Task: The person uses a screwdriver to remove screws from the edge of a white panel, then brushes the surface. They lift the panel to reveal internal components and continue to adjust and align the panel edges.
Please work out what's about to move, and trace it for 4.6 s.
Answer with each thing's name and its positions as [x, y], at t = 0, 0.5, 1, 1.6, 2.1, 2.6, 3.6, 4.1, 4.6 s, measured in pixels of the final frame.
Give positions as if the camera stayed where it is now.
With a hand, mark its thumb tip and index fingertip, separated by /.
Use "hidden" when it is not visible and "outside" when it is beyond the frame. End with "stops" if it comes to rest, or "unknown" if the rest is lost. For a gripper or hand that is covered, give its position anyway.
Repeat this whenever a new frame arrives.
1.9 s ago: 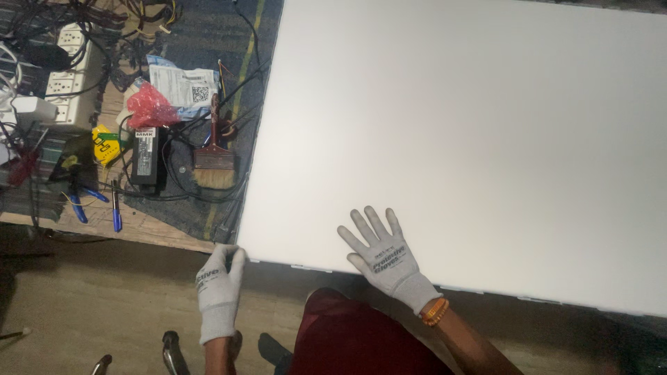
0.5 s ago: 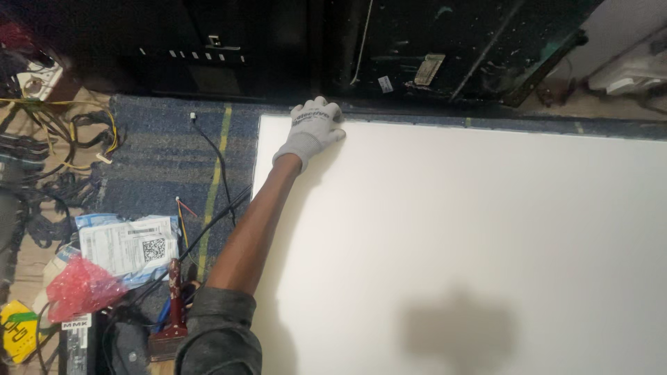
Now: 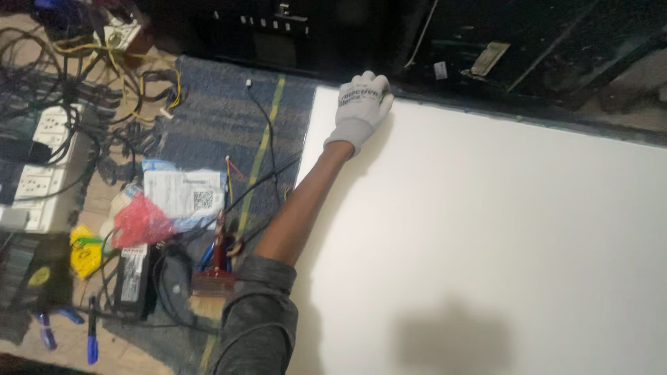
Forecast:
large white translucent diffuser sheet: [490, 276] [490, 276] [490, 276] [490, 276] [490, 276] [470, 252] [492, 280] stops
left hand: [391, 96]/[384, 94] [214, 343]/[213, 335] outside outside outside [222, 367]/[254, 354] [339, 96]/[339, 95] [336, 100]/[336, 89] [338, 95]/[334, 85]
right hand: [380, 372]/[374, 361] outside outside outside outside outside [432, 101]/[433, 92] [423, 99]/[422, 96] [416, 100]/[407, 82]

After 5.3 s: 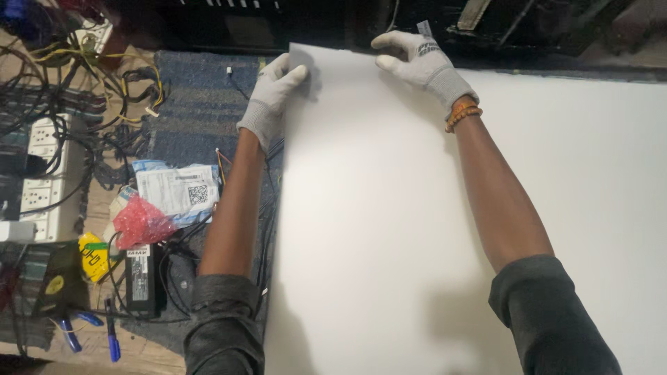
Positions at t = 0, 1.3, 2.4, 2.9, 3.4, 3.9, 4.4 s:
large white translucent diffuser sheet: [490, 245] [481, 261] [483, 251] [478, 246] stops
left hand: [307, 68]/[309, 61] [292, 63]/[311, 60] [302, 45]/[314, 41] [295, 51]/[311, 47] [298, 50]/[315, 41] [299, 47]/[316, 41] [304, 47]/[314, 33]
right hand: [379, 59]/[374, 43] [322, 68]/[311, 47] [318, 30]/[317, 20] [318, 32]/[315, 23] [319, 36]/[329, 21] [317, 34]/[332, 26] [316, 32]/[336, 35]

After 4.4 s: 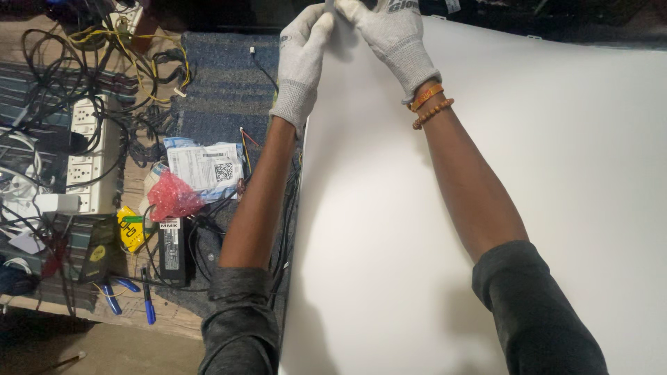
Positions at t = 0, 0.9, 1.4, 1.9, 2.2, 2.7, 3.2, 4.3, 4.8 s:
large white translucent diffuser sheet: [500, 224] [517, 217] [514, 219] [509, 213] [510, 215] [506, 215] stops
left hand: [328, 17]/[338, 3] [318, 36]/[329, 31] [316, 45]/[324, 44] [321, 43]/[325, 39] [323, 49]/[323, 43] [323, 50]/[323, 43] [326, 46]/[324, 42] [324, 46]/[321, 43] [323, 46]/[321, 37]
right hand: [339, 3]/[360, 6] [444, 39]/[444, 31] [420, 39]/[418, 33] [416, 46]/[414, 45] [415, 47]/[412, 48] [414, 46]/[414, 42] [409, 42]/[411, 43] [413, 43]/[420, 52] unknown

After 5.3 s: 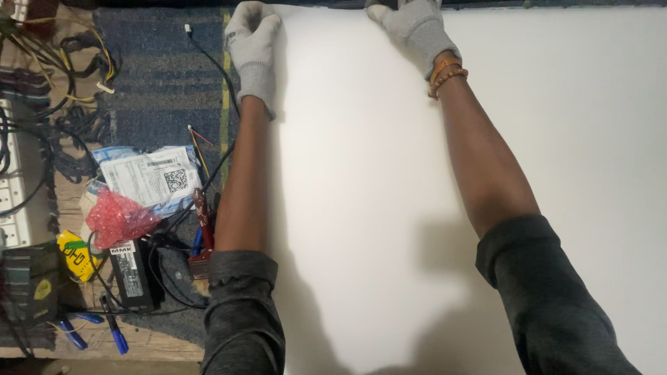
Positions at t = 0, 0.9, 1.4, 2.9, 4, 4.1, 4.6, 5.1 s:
large white translucent diffuser sheet: [485, 198] [482, 194] [486, 199] [488, 199] [511, 218] [511, 216] [511, 223] [509, 223]
left hand: [273, 18]/[265, 2] [274, 17]/[270, 8] [273, 13]/[272, 8] [347, 149]/[356, 141] [272, 10]/[272, 8] [272, 11]/[272, 9] [270, 14]/[267, 9] [269, 14]/[267, 6]

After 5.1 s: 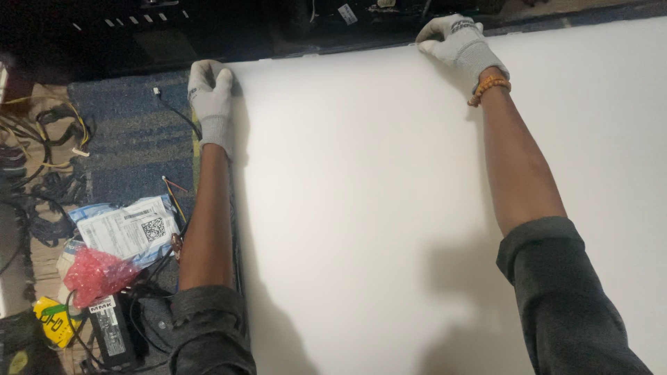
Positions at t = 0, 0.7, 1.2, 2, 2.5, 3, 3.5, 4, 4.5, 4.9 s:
large white translucent diffuser sheet: [464, 224] [451, 210] [450, 210] [446, 209] [453, 210] [455, 211] [452, 207] stops
left hand: [225, 74]/[222, 67] [225, 76]/[224, 71] [229, 75]/[227, 69] [228, 70]/[228, 66] [293, 56]/[287, 50] [311, 61]/[308, 63] [310, 54]/[309, 59] [309, 57]/[305, 58] [309, 53]/[305, 62] [311, 56]/[305, 64]
right hand: [420, 46]/[419, 44] [322, 52]/[321, 43] [334, 63]/[338, 58] [333, 59]/[336, 57] [331, 60]/[337, 57] [333, 59]/[338, 55] [332, 57]/[336, 54] [331, 57]/[337, 57] [329, 56]/[330, 55] [325, 57]/[329, 55]

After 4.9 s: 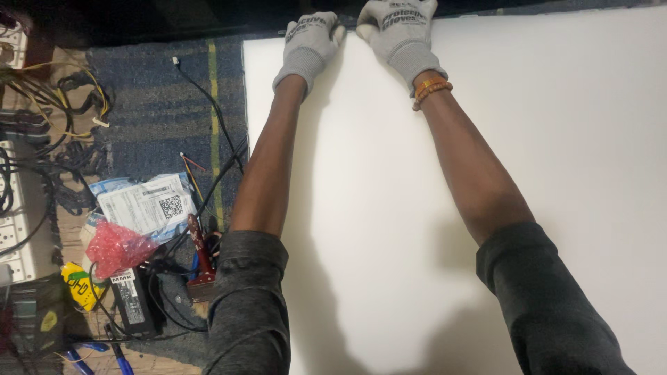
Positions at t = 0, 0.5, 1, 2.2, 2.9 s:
large white translucent diffuser sheet: [479, 208] [470, 196] [472, 196] [483, 204] [483, 204]
left hand: [342, 27]/[335, 36] [331, 26]/[331, 28] [337, 28]/[331, 32] [272, 47]/[266, 41] [259, 283]/[255, 272]
right hand: [358, 30]/[364, 27] [350, 24]/[359, 31] [352, 25]/[361, 28] [389, 36]/[385, 21] [467, 262]/[461, 245]

